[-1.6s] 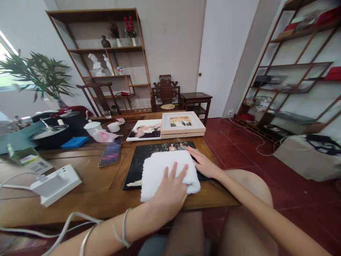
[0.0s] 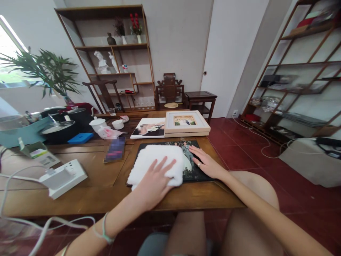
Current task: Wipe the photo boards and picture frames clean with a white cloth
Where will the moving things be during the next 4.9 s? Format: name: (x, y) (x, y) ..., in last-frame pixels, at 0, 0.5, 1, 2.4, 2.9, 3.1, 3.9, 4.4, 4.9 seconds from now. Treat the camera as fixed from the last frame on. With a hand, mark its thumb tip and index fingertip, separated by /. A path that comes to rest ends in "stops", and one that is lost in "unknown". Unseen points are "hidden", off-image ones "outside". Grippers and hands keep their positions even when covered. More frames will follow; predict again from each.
white folded cloth: (156, 166) (157, 151) (174, 173) (176, 149) (171, 170) (164, 155) (169, 159) (173, 175) (159, 147)
left hand: (173, 185)/(173, 183) (175, 161)/(174, 161) (193, 193)/(191, 189) (194, 159)/(193, 155) (188, 189)/(188, 186) (180, 166)/(180, 164) (185, 172)/(185, 169) (190, 193)/(191, 190) (176, 154)/(176, 154)
right hand: (192, 159)/(186, 149) (192, 158)/(186, 149) (192, 161)/(186, 149) (198, 152)/(192, 142) (193, 157)/(186, 152) stops

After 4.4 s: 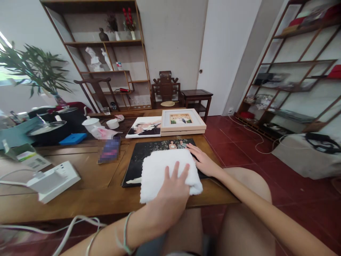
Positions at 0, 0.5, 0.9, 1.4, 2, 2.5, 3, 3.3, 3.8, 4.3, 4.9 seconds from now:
white folded cloth: (169, 174) (155, 146) (170, 186) (147, 146) (153, 159) (135, 162) (135, 164) (138, 147) (164, 175) (161, 149) (171, 145)
left hand: (186, 191)/(188, 188) (172, 153)/(172, 152) (186, 216)/(185, 212) (165, 154)/(165, 153) (169, 170)/(171, 168) (152, 175)/(155, 177) (144, 172)/(152, 174) (151, 152)/(153, 152) (179, 193)/(181, 192) (176, 158)/(178, 155) (189, 150)/(188, 150)
right hand: (189, 158)/(183, 148) (189, 156)/(183, 148) (189, 157)/(183, 149) (189, 156)/(183, 148) (189, 157)/(183, 149) (188, 157)/(183, 149) (188, 157)/(182, 149) (188, 157)/(182, 149) (189, 157)/(182, 149) (189, 157)/(183, 148) (190, 153)/(188, 140)

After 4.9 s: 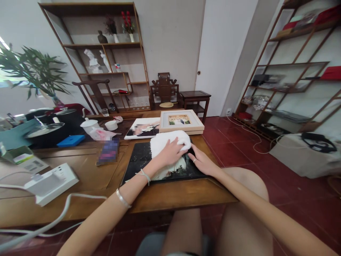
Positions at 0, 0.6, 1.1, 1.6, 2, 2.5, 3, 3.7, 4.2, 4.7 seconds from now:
white folded cloth: (169, 145) (169, 176) (113, 165) (99, 169) (97, 170) (99, 169) (100, 167) (138, 169) (136, 169) (132, 169)
dark wedding photo board with white back and stand: (164, 161) (164, 161) (164, 161) (165, 160) (168, 165) (158, 137) (193, 146) (175, 160) (174, 161) (170, 162)
left hand: (187, 150)/(187, 150) (184, 190)/(187, 187) (128, 173)/(121, 186) (113, 169)/(101, 167) (111, 169)/(99, 168) (113, 170)/(104, 170) (116, 170)/(108, 173) (159, 189)/(151, 189) (155, 189)/(146, 188) (145, 182)/(145, 187)
right hand: (189, 154)/(186, 140) (190, 152)/(187, 141) (159, 180)/(158, 159) (143, 182)/(140, 165) (154, 181)/(143, 174) (177, 152)/(160, 134) (205, 145)/(218, 138) (195, 162)/(202, 157) (204, 166)/(212, 160) (201, 168)/(209, 171)

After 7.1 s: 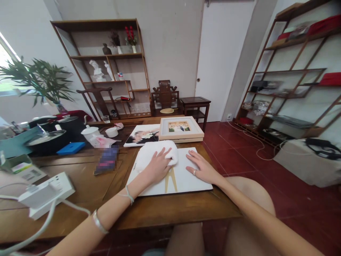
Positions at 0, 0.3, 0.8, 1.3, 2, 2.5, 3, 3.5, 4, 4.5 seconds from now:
white folded cloth: (156, 156) (167, 182) (168, 158) (176, 171) (182, 183) (169, 158) (170, 174) (168, 160) (165, 159) (145, 168)
left hand: (171, 165)/(173, 163) (183, 199)/(185, 192) (184, 168)/(184, 164) (194, 183)/(193, 176) (199, 206)/(199, 198) (184, 168)/(186, 165) (187, 190)/(188, 184) (183, 175)/(184, 169) (183, 169)/(182, 165) (160, 180)/(162, 178)
right hand: (187, 168)/(185, 156) (190, 164)/(185, 156) (194, 161)/(189, 155) (197, 157)/(192, 151) (195, 156)/(190, 153) (192, 161)/(187, 154) stops

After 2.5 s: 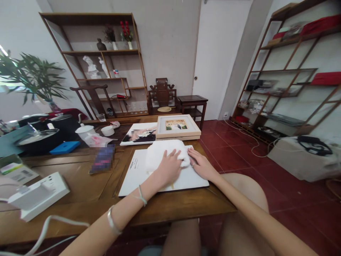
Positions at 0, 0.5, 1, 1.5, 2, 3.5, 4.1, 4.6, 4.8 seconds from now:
white folded cloth: (166, 156) (167, 172) (165, 158) (162, 157) (141, 167) (135, 153) (138, 170) (144, 164) (149, 179)
left hand: (181, 166)/(182, 163) (183, 188)/(185, 182) (180, 173)/(180, 168) (179, 167)/(179, 164) (156, 178)/(159, 177) (153, 161)/(151, 159) (155, 183)/(155, 183) (159, 177)/(159, 176) (162, 196)/(164, 196)
right hand: (189, 160)/(184, 152) (190, 161)/(184, 152) (189, 161)/(184, 152) (189, 160)/(184, 152) (188, 161)/(184, 152) (184, 164)/(181, 153) stops

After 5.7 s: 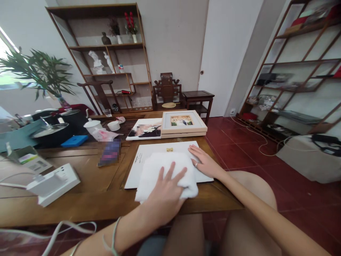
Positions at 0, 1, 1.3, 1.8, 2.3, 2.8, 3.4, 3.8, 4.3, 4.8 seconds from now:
white folded cloth: (167, 176) (176, 176) (173, 150) (182, 182) (177, 148) (171, 149) (169, 149) (174, 183) (168, 150) (168, 159)
left hand: (182, 196)/(185, 192) (194, 193)/(193, 187) (190, 160)/(189, 156) (202, 203)/(202, 195) (197, 146)/(190, 154) (184, 156)/(185, 154) (187, 158)/(186, 153) (193, 200)/(193, 192) (180, 164)/(182, 161) (184, 173)/(184, 170)
right hand: (190, 160)/(186, 149) (194, 155)/(187, 148) (196, 153)/(190, 143) (195, 152)/(189, 150) (194, 157)/(187, 151) stops

